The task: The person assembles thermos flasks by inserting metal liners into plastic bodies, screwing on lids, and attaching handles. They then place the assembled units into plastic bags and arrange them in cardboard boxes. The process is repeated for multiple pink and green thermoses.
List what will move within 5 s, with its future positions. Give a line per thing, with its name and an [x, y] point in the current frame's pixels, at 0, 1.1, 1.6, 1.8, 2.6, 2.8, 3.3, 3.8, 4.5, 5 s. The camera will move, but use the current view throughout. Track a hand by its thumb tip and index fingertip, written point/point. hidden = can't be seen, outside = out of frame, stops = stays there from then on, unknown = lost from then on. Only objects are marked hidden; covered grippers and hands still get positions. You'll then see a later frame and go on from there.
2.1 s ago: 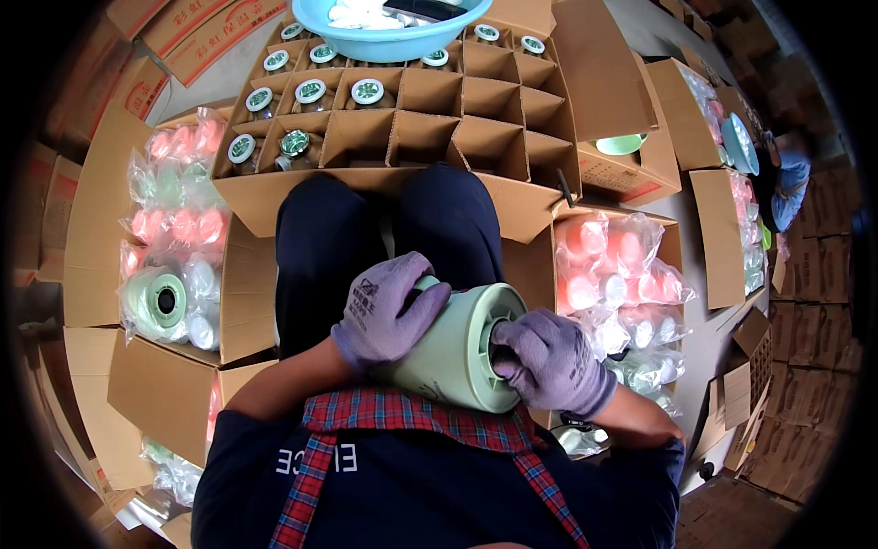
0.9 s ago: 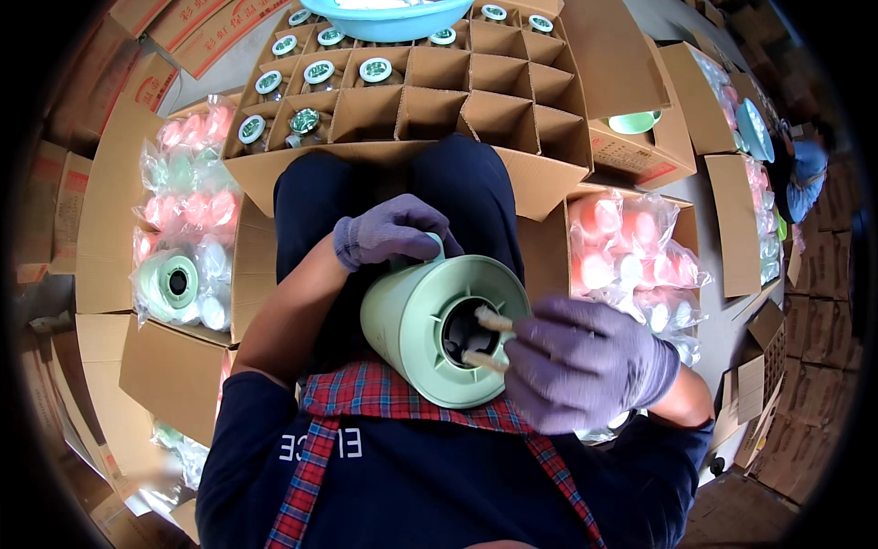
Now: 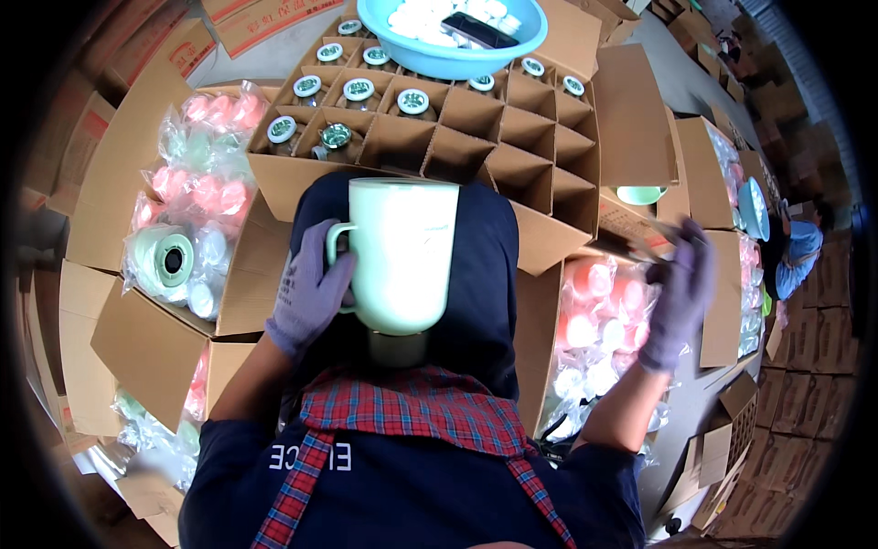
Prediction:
green thermos: [401, 268] [411, 278] [433, 249] [429, 241] [427, 277] [427, 277] [427, 277] [427, 277] [413, 282] [416, 298]
two-pronged tightening tool: [661, 244] hidden [580, 229] stops
clear plastic bag: hidden hidden hidden [250, 108] [479, 51] [446, 69] [444, 98] [433, 146] [412, 266] [427, 261]
left hand: [351, 268]/[344, 234] [374, 322]/[371, 294] [259, 131]/[256, 120] [246, 117]/[243, 110] [437, 121]/[426, 33] [428, 33]/[412, 6] [429, 134]/[411, 51] [363, 120]/[364, 92] [345, 377]/[354, 369] [389, 349]/[389, 291]
right hand: [683, 249]/[687, 227] [473, 215]/[468, 187] [505, 200]/[492, 189] [503, 189]/[487, 184] [545, 8]/[531, 12] [544, 55]/[596, 32] [515, 122]/[525, 102] [525, 154]/[527, 135] [470, 409]/[452, 393] [371, 311]/[357, 291]

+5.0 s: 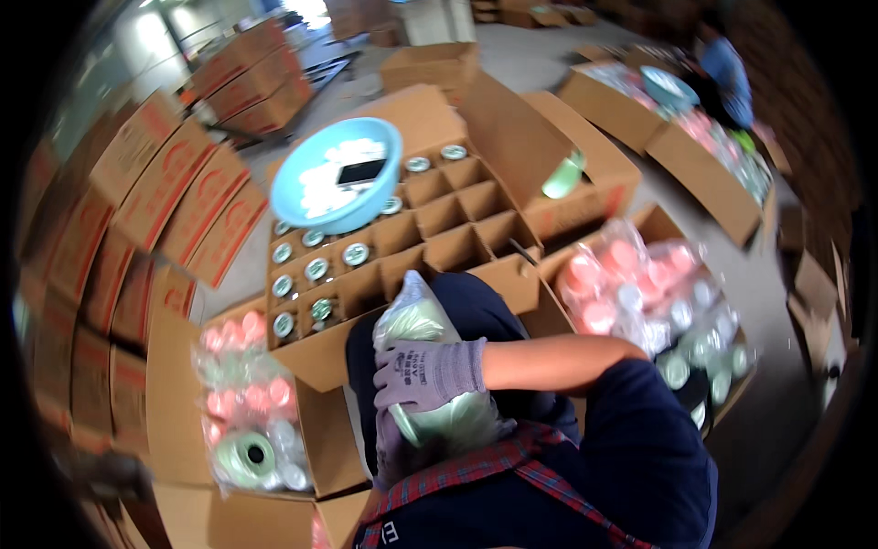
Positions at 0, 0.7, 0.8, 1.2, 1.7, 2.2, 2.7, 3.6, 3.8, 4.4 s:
green thermos: [432, 377] [533, 336] [492, 367] [337, 390] [233, 302] [281, 315] [281, 315] hidden hidden hidden
clear plastic bag: [425, 350] [518, 323] [444, 353] [337, 370] [229, 297] [285, 313] [285, 313] hidden hidden hidden
pink thermos body: hidden hidden hidden hidden hidden [272, 338] [274, 337] [234, 293] [307, 316] [431, 362]
pink thermos base with black center: hidden hidden hidden hidden hidden hidden hidden hidden [327, 256] [409, 311]
pink cup lid: hidden hidden hidden hidden hidden [264, 327] [269, 326] [204, 359] [270, 401] hidden
left hand: [440, 425]/[414, 384] [508, 365]/[512, 327] [508, 355]/[514, 305] [321, 421]/[313, 414] [249, 330]/[246, 334] [296, 344]/[294, 344] [256, 318]/[256, 318] [204, 294]/[199, 297] [258, 332]/[260, 330] [371, 326]/[374, 303]
right hand: [408, 404]/[391, 396] [594, 324]/[585, 295] [542, 345]/[530, 315] [375, 357]/[348, 328] [398, 338]/[383, 330] [385, 335]/[378, 328] [388, 339]/[381, 331] [390, 347]/[376, 320] [388, 332]/[376, 262] [428, 333]/[417, 292]

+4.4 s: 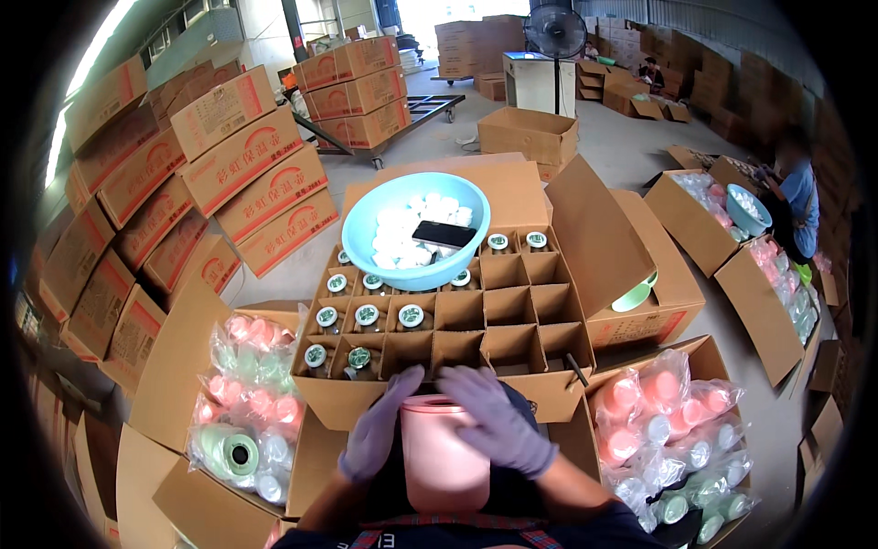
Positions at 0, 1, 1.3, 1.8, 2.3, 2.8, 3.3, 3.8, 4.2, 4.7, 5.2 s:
pink thermos body: [446, 453] [446, 435] [446, 435] [446, 435] [446, 435] [446, 434] [444, 439] [435, 446] [507, 476] [555, 504] [539, 472]
pink thermos base with black center: [442, 402] [414, 325] [419, 329] [379, 331] [356, 344] stops
silver thermos liner: [461, 280] [461, 280] [461, 280] [461, 280] [468, 278] [459, 271] [416, 299] [427, 393] [453, 409] [486, 428] [517, 444]
pink cup lid: hidden hidden hidden hidden hidden hidden hidden hidden [437, 509] [488, 487] [465, 510]
left hand: [400, 407]/[410, 383] [407, 333]/[398, 307] [414, 341]/[405, 312] [360, 332]/[357, 317] [382, 361]/[369, 337] [409, 389]/[429, 376] [392, 308]/[426, 292] [408, 426]/[400, 381] [433, 521]/[434, 457] [445, 488]/[445, 433] [487, 510]/[475, 421]
right hand: [453, 427]/[455, 384] [431, 342]/[441, 301] [429, 337]/[440, 312] [428, 299]/[438, 295] [462, 283]/[469, 272] [460, 278]/[459, 251] [425, 361]/[408, 311] [437, 386]/[430, 366] [551, 474]/[539, 440] [545, 513]/[541, 482] [550, 469]/[543, 438]

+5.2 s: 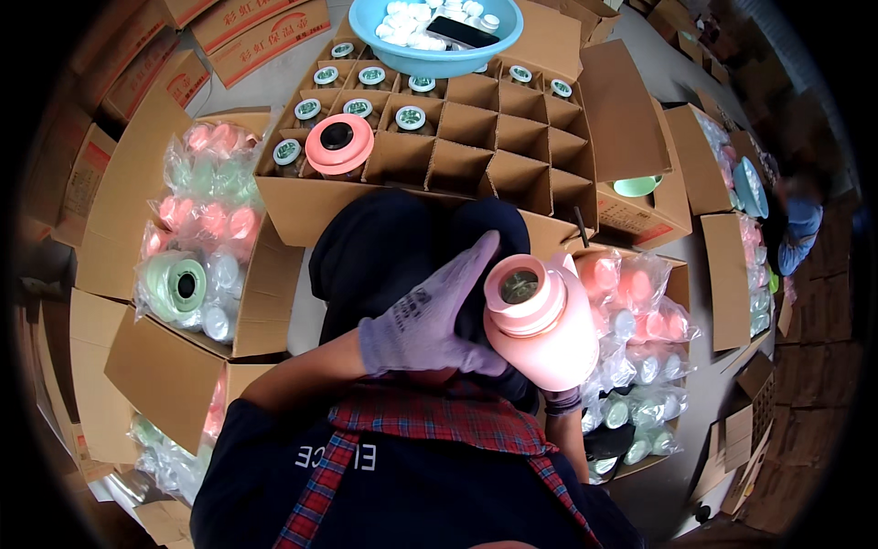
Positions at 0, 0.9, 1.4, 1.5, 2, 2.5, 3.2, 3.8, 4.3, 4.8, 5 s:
pink thermos body: [543, 327] [551, 301] [547, 278] [542, 268] [508, 287] [533, 293] [551, 298] [574, 312] [566, 294] [505, 342] [514, 244]
silver thermos liner: [520, 287] [528, 305] [523, 271] [513, 253] [422, 262] hidden hidden hidden hidden hidden hidden
pink cup lid: [432, 375] [432, 375] [432, 375] [432, 375] [432, 375] [432, 375] [432, 342] [400, 269] [447, 281] [416, 302] [430, 262]
white stopper: hidden hidden [464, 93] [460, 159] [388, 224] [485, 262] [509, 250] [565, 308] hidden hidden hidden
left hand: [492, 363]/[494, 245] [471, 86]/[470, 55] [461, 112]/[492, 72] [454, 169]/[489, 122] [385, 233]/[394, 194] [493, 277]/[515, 213] [435, 381]/[454, 308] [373, 286]/[399, 207] [424, 308]/[405, 207] [411, 315]/[415, 250] [380, 273]/[380, 220]
right hand: [559, 325]/[552, 288] [610, 305]/[580, 278] [602, 293]/[572, 272] [601, 294]/[571, 269] [574, 324]/[544, 299] [568, 334]/[566, 312] [601, 340]/[585, 313] [592, 345]/[598, 328] [601, 345]/[612, 320] [551, 394]/[592, 322] [598, 293]/[594, 266]

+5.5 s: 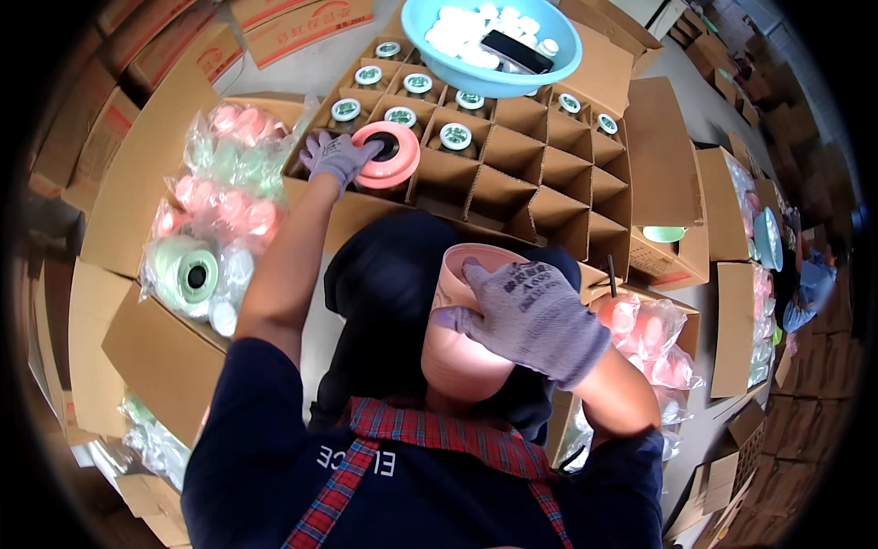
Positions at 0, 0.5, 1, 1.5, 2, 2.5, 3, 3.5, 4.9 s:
two-pronged tightening tool: [610, 279] [610, 279] [610, 279] [610, 279] [610, 279] [610, 279] [610, 279] [610, 279] [519, 455]
pink thermos body: [471, 329] [484, 315] [485, 322] [471, 338] [476, 312] [466, 320] [466, 313] [459, 384] [477, 421]
pink thermos base with black center: [383, 154] [484, 263] [486, 281] [480, 289] [488, 265] [487, 277] [498, 271] [484, 397] [514, 442]
left hand: [377, 148]/[338, 136] [457, 280]/[485, 237] [451, 282]/[479, 275] [460, 287]/[456, 255] [430, 225]/[445, 189] [435, 244]/[450, 215] [447, 241]/[469, 207] [491, 301]/[500, 297] [513, 378]/[522, 372]
right hand: [456, 320]/[479, 285] [548, 263]/[512, 239] [551, 324]/[509, 284] [532, 292]/[501, 274] [528, 357]/[518, 272] [489, 386]/[505, 295] [530, 323]/[543, 235] [527, 413]/[498, 388] [557, 482]/[551, 466]

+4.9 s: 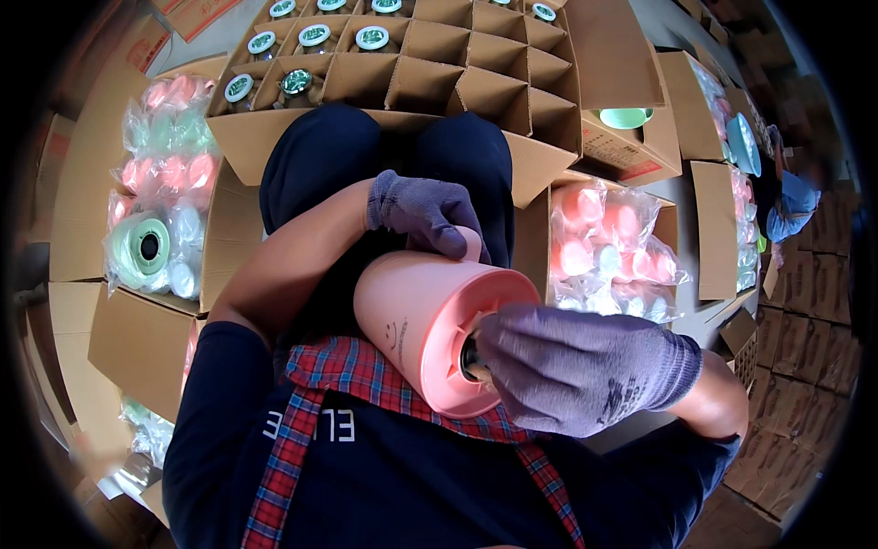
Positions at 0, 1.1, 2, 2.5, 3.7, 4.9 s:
two-pronged tightening tool: [477, 354] hidden hidden hidden hidden [576, 128]
pink thermos body: [425, 318] [384, 215] [386, 241] [396, 207] [405, 257] [405, 257]
pink cup lid: hidden [372, 329] [408, 154] [427, 144] stops
clear plastic bag: hidden hidden hidden [196, 94] [478, 20] [417, 96]
left hand: [455, 259]/[474, 260] [353, 219]/[353, 201] [312, 211]/[318, 198] [187, 106]/[185, 97] [369, 108]/outside [315, 125]/[324, 88]
right hand: [525, 385]/[511, 361] [578, 141]/[592, 130] [435, 128]/[427, 119] [455, 105]/[450, 120] [557, 12]/[529, 20] [471, 130]/[464, 100]

